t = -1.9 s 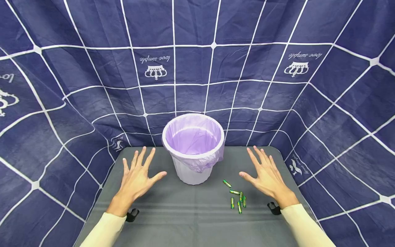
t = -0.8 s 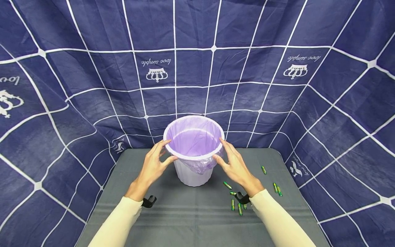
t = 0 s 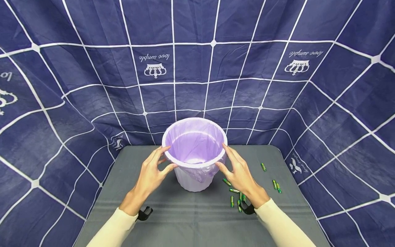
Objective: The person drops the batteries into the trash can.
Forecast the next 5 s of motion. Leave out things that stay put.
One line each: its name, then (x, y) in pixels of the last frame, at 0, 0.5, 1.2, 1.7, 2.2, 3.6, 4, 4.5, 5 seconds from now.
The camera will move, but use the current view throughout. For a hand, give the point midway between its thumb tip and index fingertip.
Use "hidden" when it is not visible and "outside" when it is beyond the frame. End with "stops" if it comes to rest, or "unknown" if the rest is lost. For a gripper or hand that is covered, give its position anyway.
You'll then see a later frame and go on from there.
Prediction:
purple trash can with liner: (194, 154) (194, 160) (189, 168) stops
left hand: (170, 158) (168, 167) (161, 176) (159, 176) (165, 164) (172, 147) stops
right hand: (218, 155) (220, 165) (216, 175) (216, 176) (226, 174) (245, 201) stops

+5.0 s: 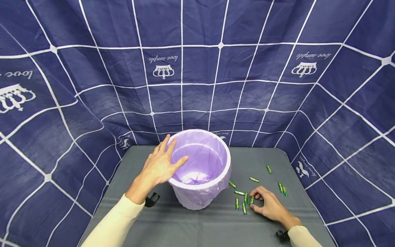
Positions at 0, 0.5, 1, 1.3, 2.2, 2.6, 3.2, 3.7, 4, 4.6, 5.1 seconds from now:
green and gold battery: (252, 200) (251, 182) (243, 161) (236, 150) (207, 136) (196, 135) (190, 180) stops
right hand: (250, 204) (250, 186) (241, 165) (233, 153) (203, 138) (193, 137) (201, 142) (218, 147) (227, 151) (242, 169) (245, 193)

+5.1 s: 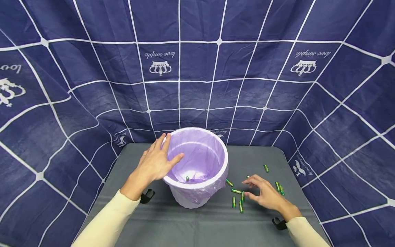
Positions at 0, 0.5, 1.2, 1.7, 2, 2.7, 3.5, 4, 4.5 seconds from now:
green and gold battery: (241, 207) (241, 207) (241, 207) (242, 204) (243, 200) (242, 186) (241, 166) (236, 149) (222, 137)
right hand: (242, 192) (240, 208) (238, 211) (239, 209) (241, 204) (240, 190) (238, 169) (233, 152) (219, 140)

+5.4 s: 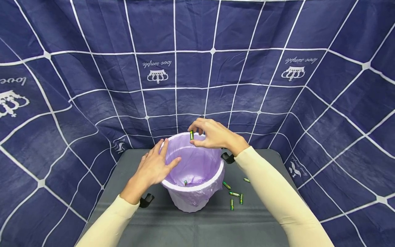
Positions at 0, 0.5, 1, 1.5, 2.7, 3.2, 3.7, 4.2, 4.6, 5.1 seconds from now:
green and gold battery: (191, 135) (187, 137) (189, 180) stops
right hand: (187, 137) (182, 140) (183, 143) (188, 144) (211, 145) (222, 153) (227, 171) (228, 189) (229, 200) (228, 207)

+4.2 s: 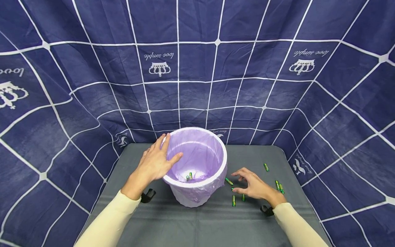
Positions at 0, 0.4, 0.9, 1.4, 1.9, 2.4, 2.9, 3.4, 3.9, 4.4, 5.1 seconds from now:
green and gold battery: (234, 200) (234, 200) (234, 200) (233, 201) (233, 201) (234, 198) (234, 191) (235, 178) (236, 167) (235, 156) (231, 136)
right hand: (231, 186) (232, 197) (230, 204) (231, 206) (231, 206) (231, 202) (232, 194) (233, 182) (234, 171) (233, 159) (228, 138)

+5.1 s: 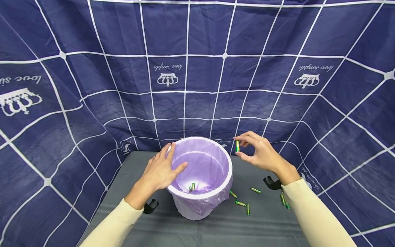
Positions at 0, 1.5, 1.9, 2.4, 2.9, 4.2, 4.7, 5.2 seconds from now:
green and gold battery: (238, 146) (197, 137) (195, 155) (198, 181) stops
right hand: (234, 148) (192, 137) (191, 142) (203, 145) (222, 151) (245, 188) (245, 200) (244, 208)

